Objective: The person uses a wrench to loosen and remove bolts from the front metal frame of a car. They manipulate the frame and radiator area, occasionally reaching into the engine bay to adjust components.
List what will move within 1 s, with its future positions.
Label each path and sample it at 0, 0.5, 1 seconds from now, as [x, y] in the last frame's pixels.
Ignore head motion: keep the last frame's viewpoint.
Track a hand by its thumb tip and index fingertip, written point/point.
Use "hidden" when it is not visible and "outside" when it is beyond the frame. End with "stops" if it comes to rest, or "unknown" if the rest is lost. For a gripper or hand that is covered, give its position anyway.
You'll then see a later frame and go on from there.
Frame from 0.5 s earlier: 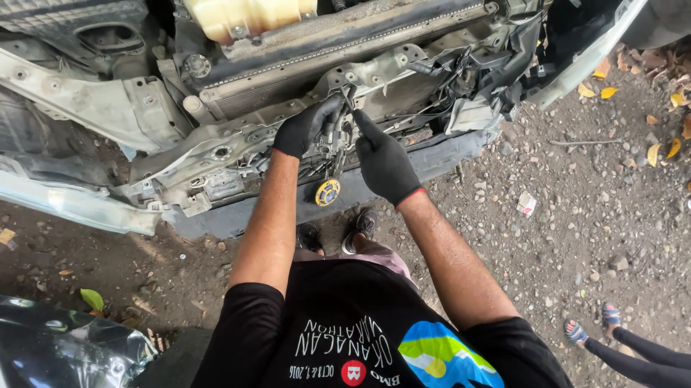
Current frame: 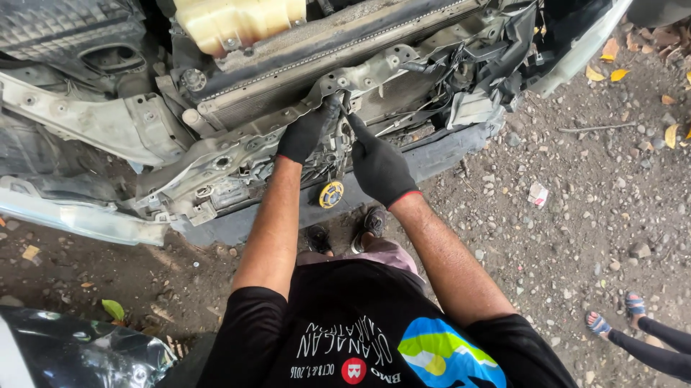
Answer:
gray metal radiator support frame: [318, 105] [312, 104] [304, 98]
left hand: [325, 110]/[333, 92] [334, 98]/[337, 96] [329, 101]/[331, 88]

